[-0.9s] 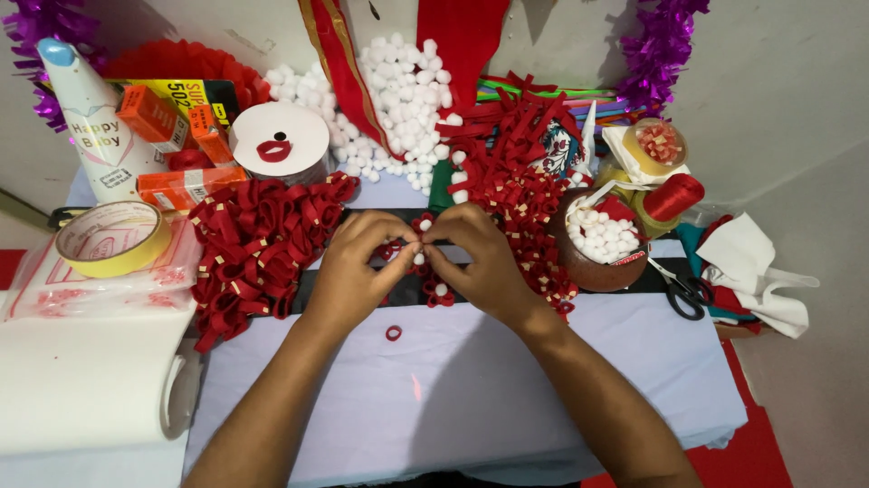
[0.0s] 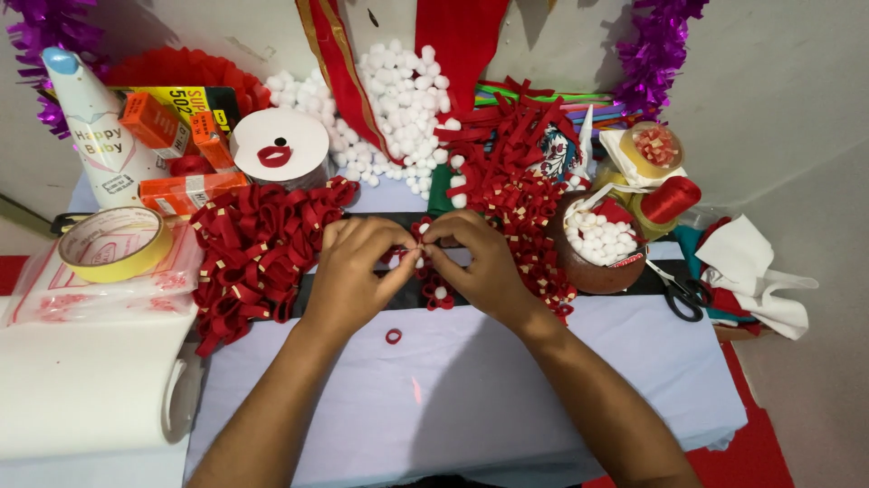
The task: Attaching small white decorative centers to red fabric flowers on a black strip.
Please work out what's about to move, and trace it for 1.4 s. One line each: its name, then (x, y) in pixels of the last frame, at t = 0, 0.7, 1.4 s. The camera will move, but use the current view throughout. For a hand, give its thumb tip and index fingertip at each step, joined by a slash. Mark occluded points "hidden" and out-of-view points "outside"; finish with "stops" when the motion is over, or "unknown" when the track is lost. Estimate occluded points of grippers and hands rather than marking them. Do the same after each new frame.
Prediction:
right hand: (427, 245)/(422, 239) (436, 241)/(425, 220) (426, 250)/(423, 234)

